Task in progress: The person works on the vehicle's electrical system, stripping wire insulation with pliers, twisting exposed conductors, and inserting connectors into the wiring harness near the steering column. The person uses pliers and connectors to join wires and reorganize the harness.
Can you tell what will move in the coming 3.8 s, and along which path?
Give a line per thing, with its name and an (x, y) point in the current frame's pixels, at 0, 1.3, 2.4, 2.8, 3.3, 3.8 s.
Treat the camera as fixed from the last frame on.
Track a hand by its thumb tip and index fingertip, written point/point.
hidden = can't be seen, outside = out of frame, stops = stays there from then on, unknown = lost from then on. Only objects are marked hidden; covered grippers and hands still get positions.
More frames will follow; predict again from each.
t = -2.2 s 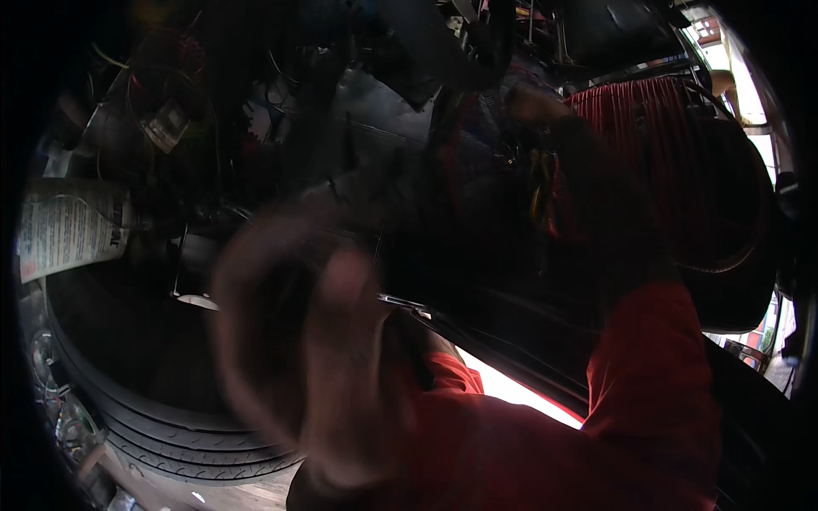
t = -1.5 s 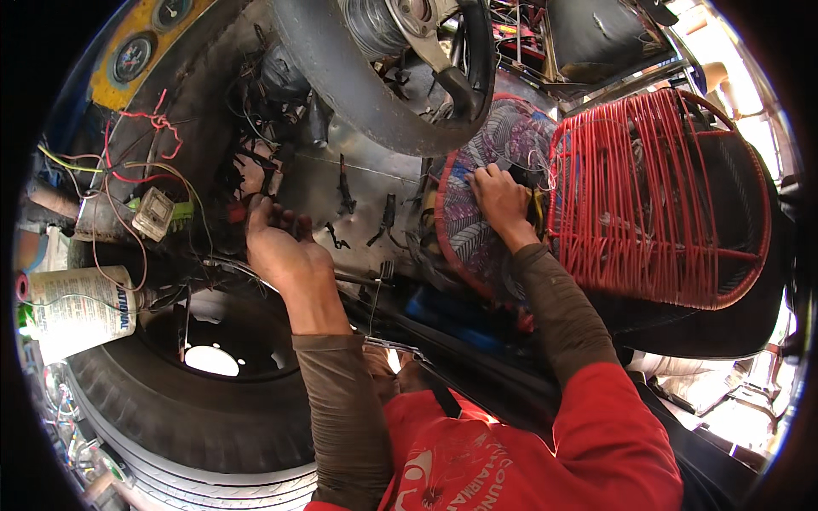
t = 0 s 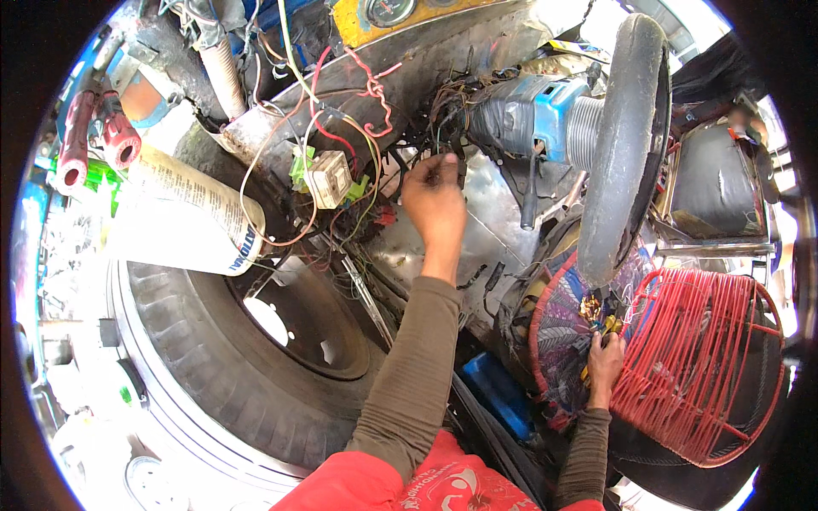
small yellow-handled cutting pliers: (592, 362) (469, 214) (499, 275) (561, 327) (564, 343) (564, 343)
long flat wire stripper/crimper with yellow handles: (612, 327) (612, 327) (612, 327) (612, 327) (612, 327) (603, 345)
thin dark harness wire: (447, 156) (424, 185) (447, 149) (440, 127) (447, 110) (436, 105)
left hand: (453, 158)/(444, 159) (427, 193)/(425, 183) (451, 153)/(450, 141) (445, 115)/(436, 112) (448, 110)/(449, 105) (436, 104)/(439, 107)
right hand: (598, 333)/(607, 340) (465, 232)/(476, 218) (488, 290)/(500, 281) (541, 339)/(559, 332) (558, 348)/(571, 351) (597, 348)/(600, 356)

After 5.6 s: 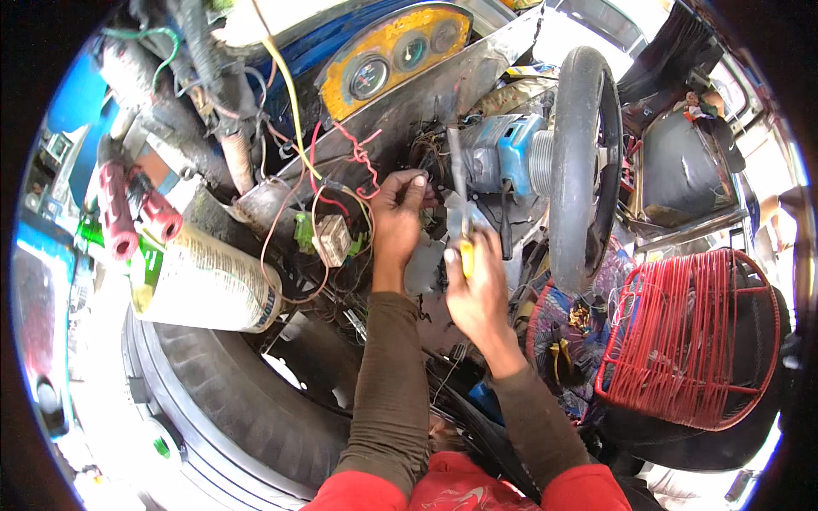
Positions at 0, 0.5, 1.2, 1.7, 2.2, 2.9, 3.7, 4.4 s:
long flat wire stripper/crimper with yellow handles: (463, 217) (430, 185) (438, 192) (429, 177) (590, 321) (598, 322) (602, 338) (602, 338)
thin dark harness wire: (424, 176) (415, 188) (425, 185) (419, 185) (413, 170) (395, 163) (438, 177) (421, 159)
left hand: (420, 178)/(424, 176) (418, 187)/(426, 184) (433, 187)/(426, 190) (427, 182)/(413, 185) (405, 178)/(407, 169) (395, 168)/(398, 161) (434, 179)/(436, 172) (419, 165)/(420, 159)
right hand: (447, 269)/(459, 248) (449, 229)/(456, 202) (432, 221)/(443, 227) (432, 217)/(443, 207) (571, 342)/(582, 331) (589, 335)/(596, 328) (617, 313)/(622, 306) (435, 140)/(439, 135)

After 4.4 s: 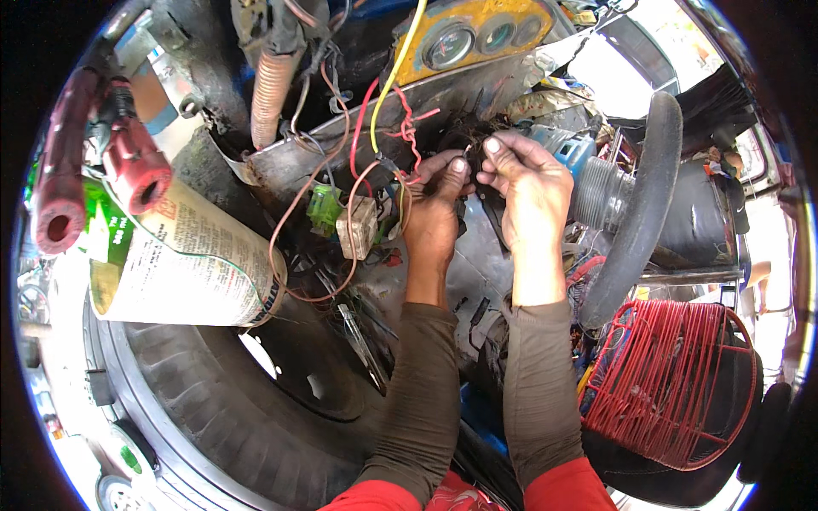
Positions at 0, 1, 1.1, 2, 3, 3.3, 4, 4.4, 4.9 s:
long flat wire stripper/crimper with yellow handles: (589, 373) hidden hidden hidden (597, 370) (590, 371) (527, 351) (513, 333) (512, 255)
thin dark harness wire: (463, 156) (475, 155) (476, 154) (474, 163) (410, 156) (418, 160) (442, 164) (450, 173) (470, 198)
small brass wire terminal: (470, 148) (482, 149) (482, 149) (480, 155) (413, 149) (421, 151) (445, 155) (455, 166) (480, 195)
left hand: (460, 162)/(461, 156) (475, 159)/(472, 155) (474, 159)/(472, 155) (470, 167)/(469, 162) (410, 165)/(414, 160) (422, 166)/(425, 162) (440, 169)/(444, 164) (449, 175)/(453, 173) (469, 199)/(474, 197)
right hand: (489, 141)/(492, 136) (491, 141)/(486, 137) (491, 141)/(486, 138) (486, 191)/(492, 172) (569, 377)/(587, 381) (567, 397)/(587, 385) (511, 383)/(541, 359) (501, 364)/(517, 342) (514, 290)/(522, 268)

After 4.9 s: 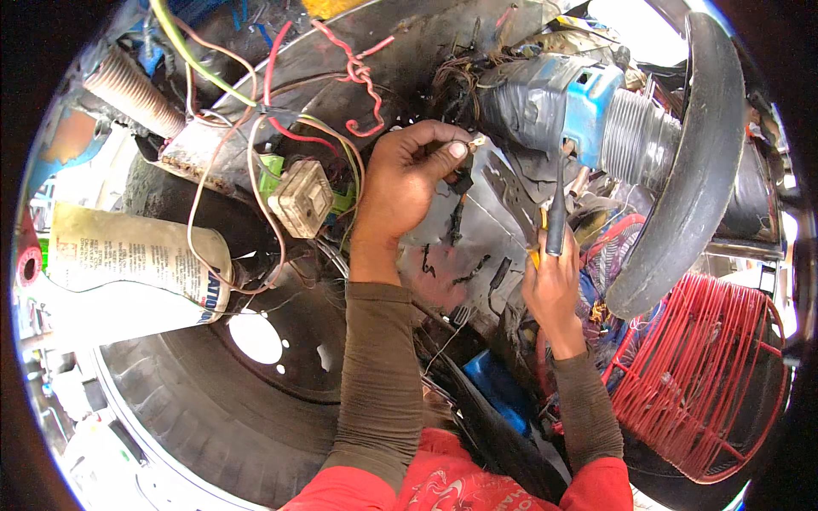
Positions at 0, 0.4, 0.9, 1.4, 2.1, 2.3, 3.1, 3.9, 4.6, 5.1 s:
long flat wire stripper/crimper with yellow handles: (525, 213) (527, 195) (526, 199) (525, 195) (510, 206) (512, 199) (501, 200) (503, 199) (504, 210) (512, 199)
right hand: (534, 253)/(542, 227) (539, 232)/(546, 202) (534, 226)/(544, 203) (530, 235)/(541, 210) (508, 256)/(522, 224) (523, 254)/(532, 209) (503, 252)/(512, 223) (516, 252)/(522, 212) (509, 263)/(522, 223) (528, 243)/(531, 210)

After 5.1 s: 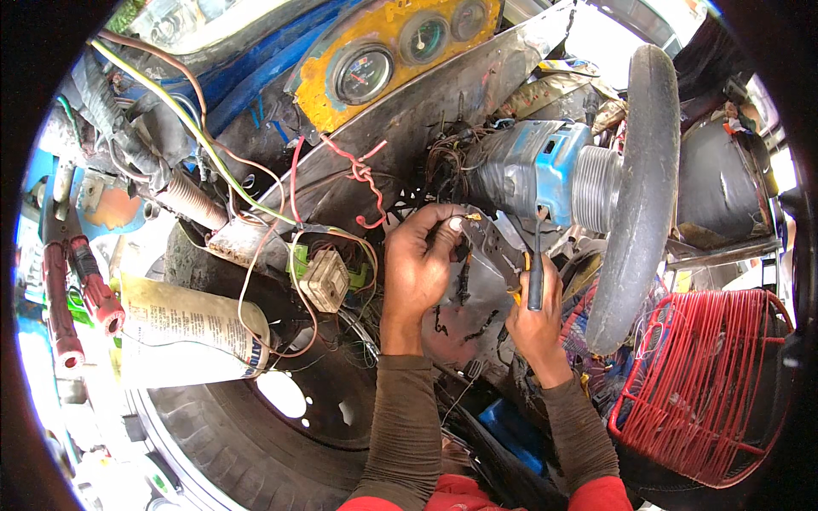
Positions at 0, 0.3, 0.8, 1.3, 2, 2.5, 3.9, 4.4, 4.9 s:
long flat wire stripper/crimper with yellow handles: (506, 259) (506, 259) (504, 263) (503, 264) (494, 274) (506, 267) (498, 259) (563, 371) (626, 372)
thin dark harness wire: (461, 218) (461, 218) (463, 215) (464, 215) (461, 213) (459, 217) (468, 218) (438, 218) (423, 226)
small brass wire terminal: (474, 216) (473, 217) (475, 214) (475, 214) (472, 210) (470, 213) (484, 214) (447, 216) (427, 225)
left hand: (457, 220)/(463, 215) (457, 219)/(464, 215) (460, 217)/(465, 212) (459, 218)/(463, 212) (458, 217)/(461, 208) (456, 220)/(459, 211) (460, 222)/(464, 215) (439, 221)/(444, 211) (421, 229)/(431, 216)
right hand: (524, 297)/(524, 268) (522, 298)/(523, 265) (522, 301)/(523, 275) (522, 303)/(524, 273) (500, 331)/(509, 298) (516, 313)/(526, 269) (506, 308)/(514, 271) (557, 390)/(568, 364) (616, 381)/(629, 372)

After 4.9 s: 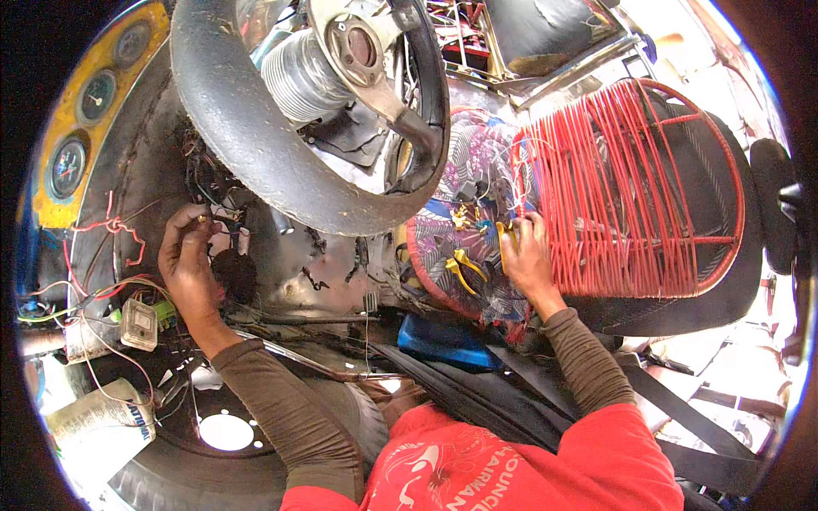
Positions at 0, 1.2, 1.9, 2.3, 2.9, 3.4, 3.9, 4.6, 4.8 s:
thin dark harness wire: (199, 222) (194, 203) (211, 207) (198, 205) (220, 182) (225, 181) (225, 181) (216, 196) (220, 195)
small brass wire terminal: (202, 218) hidden hidden hidden hidden hidden hidden hidden (220, 190)
black plastic connector socket: hidden hidden hidden hidden hidden hidden hidden (204, 326) (252, 255)
left hand: (199, 226)/(201, 209) (193, 204)/(193, 198) (212, 207)/(206, 204) (204, 204)/(198, 202) (221, 188)/(217, 186) (238, 170)/(232, 155) (242, 175)/(234, 160) (218, 193)/(212, 191) (221, 198)/(214, 194)
right hand: (506, 239)/(516, 223) (508, 213)/(530, 188) (525, 227)/(514, 213) (526, 227)/(513, 212) (370, 435)/(345, 423) unknown

